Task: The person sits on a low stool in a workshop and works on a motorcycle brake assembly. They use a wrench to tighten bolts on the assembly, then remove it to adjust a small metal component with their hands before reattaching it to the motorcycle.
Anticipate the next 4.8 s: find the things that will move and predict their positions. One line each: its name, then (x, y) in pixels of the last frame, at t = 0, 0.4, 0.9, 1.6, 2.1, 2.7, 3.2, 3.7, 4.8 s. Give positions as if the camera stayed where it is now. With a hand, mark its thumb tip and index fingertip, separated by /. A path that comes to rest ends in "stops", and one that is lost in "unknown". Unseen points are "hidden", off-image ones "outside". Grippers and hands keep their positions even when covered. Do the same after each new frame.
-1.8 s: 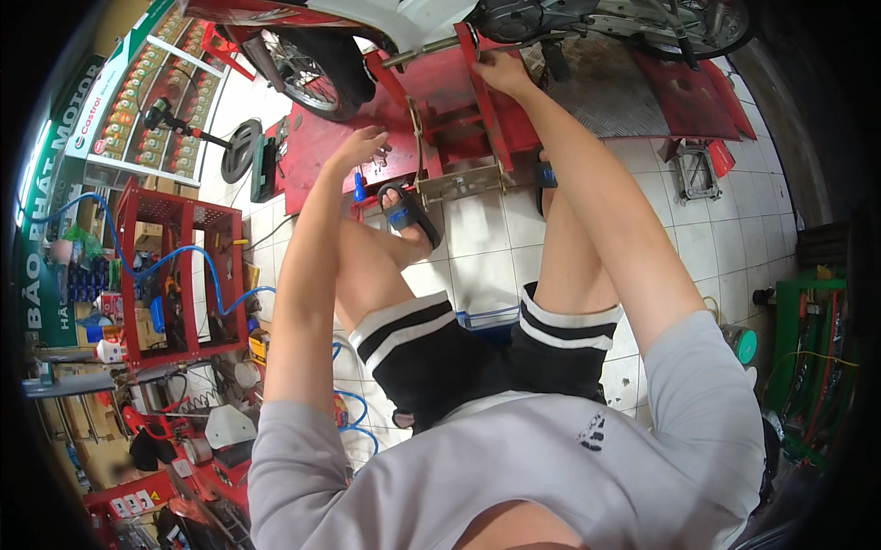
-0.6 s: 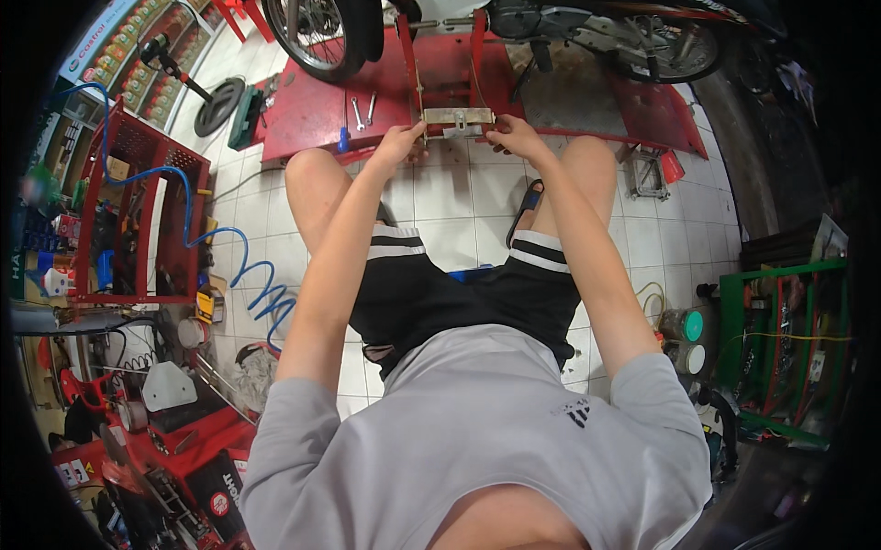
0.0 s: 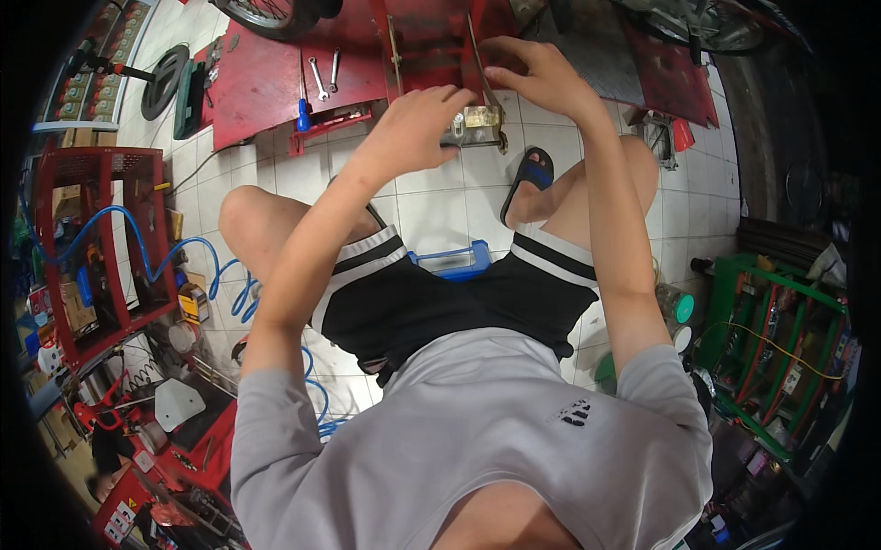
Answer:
brass-coloured metal U-bracket: (468, 124) (463, 121) (457, 131) (459, 132) (461, 129) (459, 135) (462, 130) (458, 133) (472, 142)
left hand: (453, 144)/(470, 96) (451, 135)/(458, 90) (450, 137)/(454, 104) (451, 125)/(457, 117) (451, 124)/(455, 107) (439, 130)/(439, 116) (439, 132)/(441, 120) (449, 121)/(447, 111) (489, 118)/(482, 118)
right hand: (490, 74)/(485, 46) (503, 88)/(501, 72) (501, 98)/(499, 84) (498, 100)/(496, 86) (511, 115)/(509, 114) (510, 118)/(508, 114) (515, 118)/(510, 114) (509, 119)/(506, 112) (510, 124)/(508, 122)

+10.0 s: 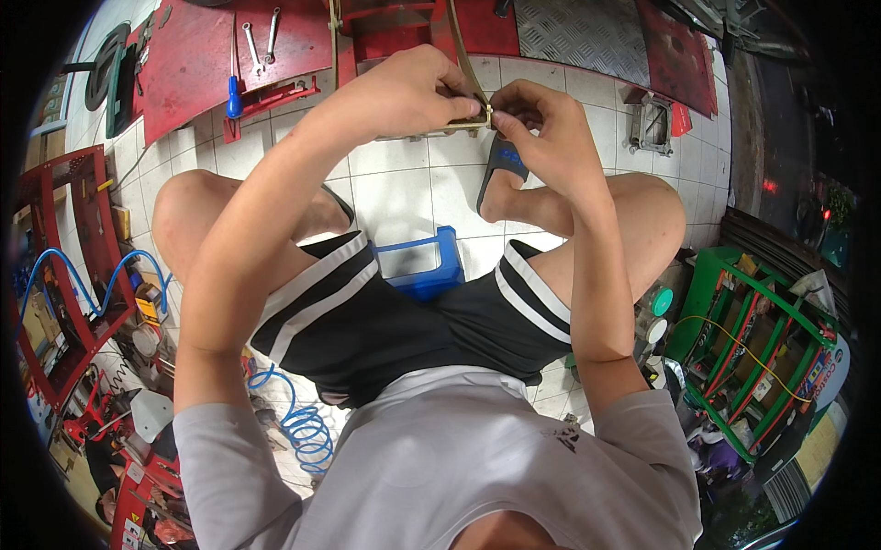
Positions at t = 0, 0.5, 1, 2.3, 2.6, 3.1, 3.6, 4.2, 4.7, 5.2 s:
left hand: (473, 107)/(463, 102) (475, 113)/(464, 110) (478, 114)/(466, 110) (480, 112)/(468, 107) (480, 109)/(466, 103) (479, 105)/(468, 109) (474, 104)/(457, 106) (499, 66)/(506, 50) (480, 63)/(466, 57) (467, 143)/(462, 104)
right hand: (500, 116)/(494, 109) (499, 116)/(493, 108) (503, 116)/(495, 108) (501, 117)/(495, 107) (501, 117)/(494, 108) (500, 117)/(493, 108) (497, 117)/(493, 106) (564, 56)/(515, 61) (533, 49)/(503, 53) (540, 13)/(522, 28)

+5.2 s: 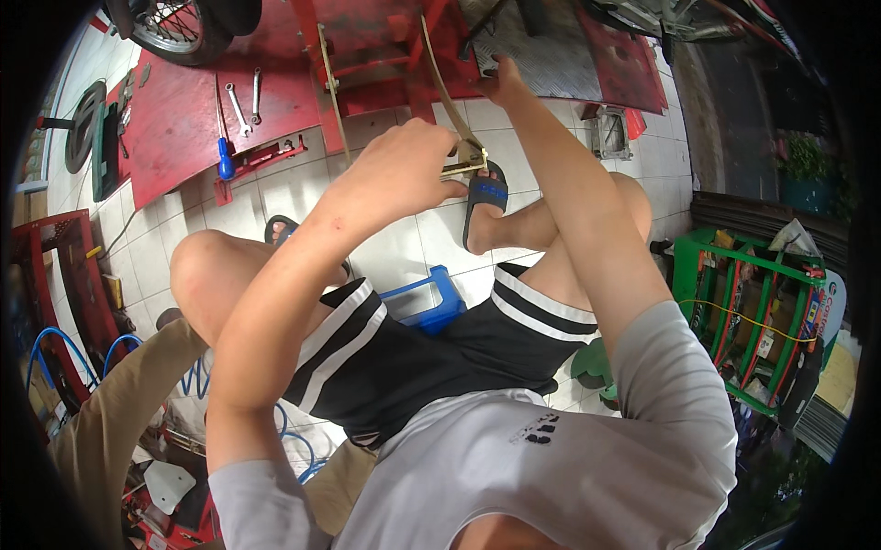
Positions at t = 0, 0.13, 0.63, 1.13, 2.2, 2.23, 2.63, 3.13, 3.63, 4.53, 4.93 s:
brass-coloured metal U-bracket: (458, 168) (458, 168) (467, 164) (466, 165) (470, 166) (469, 166) (469, 158) (478, 162) (422, 175) (413, 175) (414, 170)
small metal bolt: hidden hidden (479, 149) (476, 148) (481, 117) (477, 111) hidden hidden hidden hidden hidden
left hand: (459, 183)/(448, 149) (447, 182)/(438, 152) (444, 176)/(454, 152) (438, 175)/(462, 131) (445, 172)/(469, 132) (444, 171)/(469, 131) (448, 180)/(470, 135) (447, 163)/(473, 125) (403, 112)/(404, 79) (349, 185)/(363, 155) (348, 188)/(362, 160)
right hand: (495, 51)/(480, 68) (490, 53)/(484, 68) (485, 151)/(477, 147) (481, 154)/(475, 150) (486, 111)/(483, 113) (483, 107)/(481, 109) (470, 74)/(470, 78) (515, 124)/(488, 123) (482, 143)/(451, 139) (463, 147)/(439, 137) (453, 142)/(439, 141)

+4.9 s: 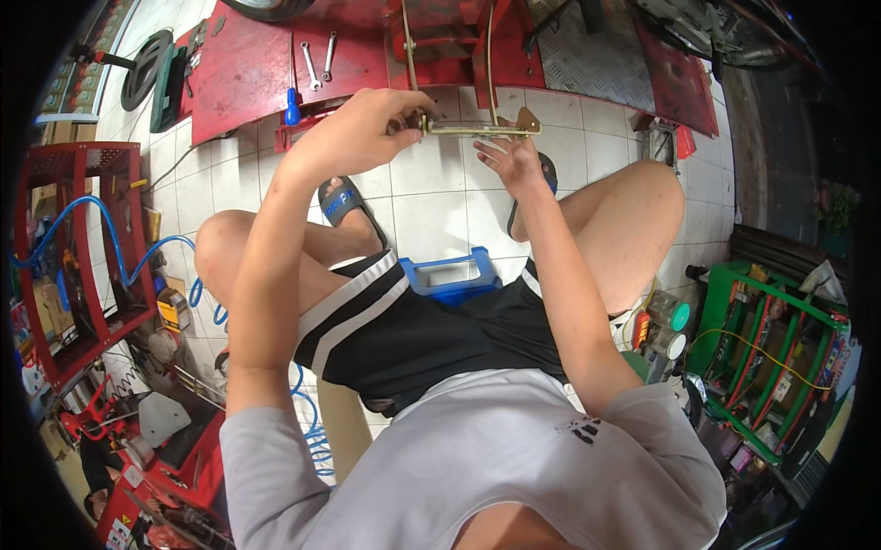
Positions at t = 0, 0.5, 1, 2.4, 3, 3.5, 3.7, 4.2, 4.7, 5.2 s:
brass-coloured metal U-bracket: (478, 129) (472, 129) (451, 133) (422, 127) (445, 131) stops
left hand: (416, 132)/(432, 111) (416, 129)/(415, 123) (409, 131)/(411, 124) (410, 119)/(408, 116) (414, 117)/(409, 136) (415, 128)/(413, 119) (416, 130)/(413, 121) (412, 115)/(410, 130) stops
right hand: (513, 123)/(499, 122) (487, 83)/(476, 82) (440, 128)/(434, 121) (430, 125)/(429, 111) (450, 139)/(442, 119) (468, 149)/(442, 120) (474, 149)/(441, 121) (480, 141)/(439, 113) stops

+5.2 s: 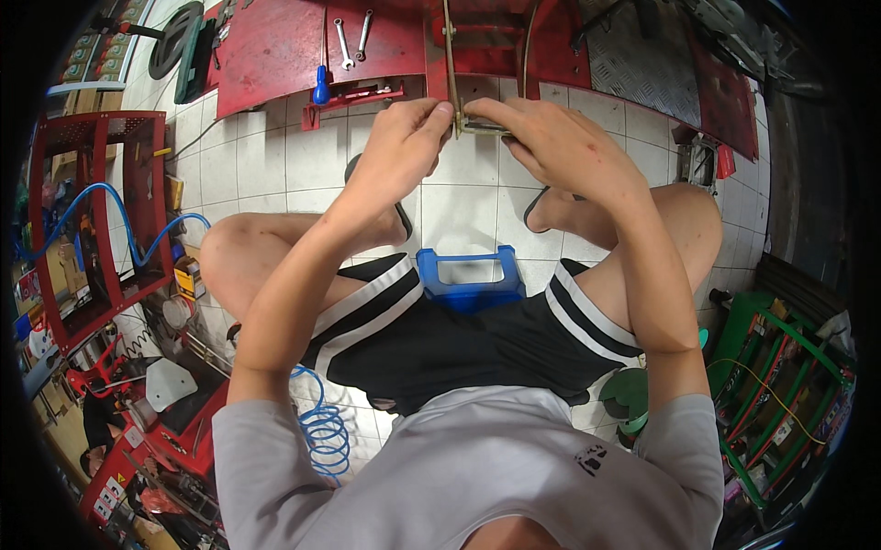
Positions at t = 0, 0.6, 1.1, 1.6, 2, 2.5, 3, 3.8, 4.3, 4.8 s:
brass-coloured metal U-bracket: (485, 129) (483, 129) (484, 130) (483, 130) (484, 130) (482, 131) (485, 132) (469, 134) (470, 131) (485, 177)
left hand: (446, 111)/(446, 128) (448, 108)/(447, 126) (447, 107)/(448, 130) (452, 102)/(445, 133) (452, 105)/(453, 124) (448, 107)/(448, 130) (449, 100)/(449, 128) (438, 99)/(435, 131) (427, 96)/(436, 117) (436, 137)/(449, 147)
right hand: (514, 139)/(476, 108) (515, 143)/(476, 107) (515, 142)/(475, 107) (511, 136)/(471, 106) (511, 136)/(472, 108) (510, 135)/(470, 107) (508, 136)/(469, 109) (497, 139)/(457, 115) (498, 139)/(459, 111) (512, 183)/(474, 160)

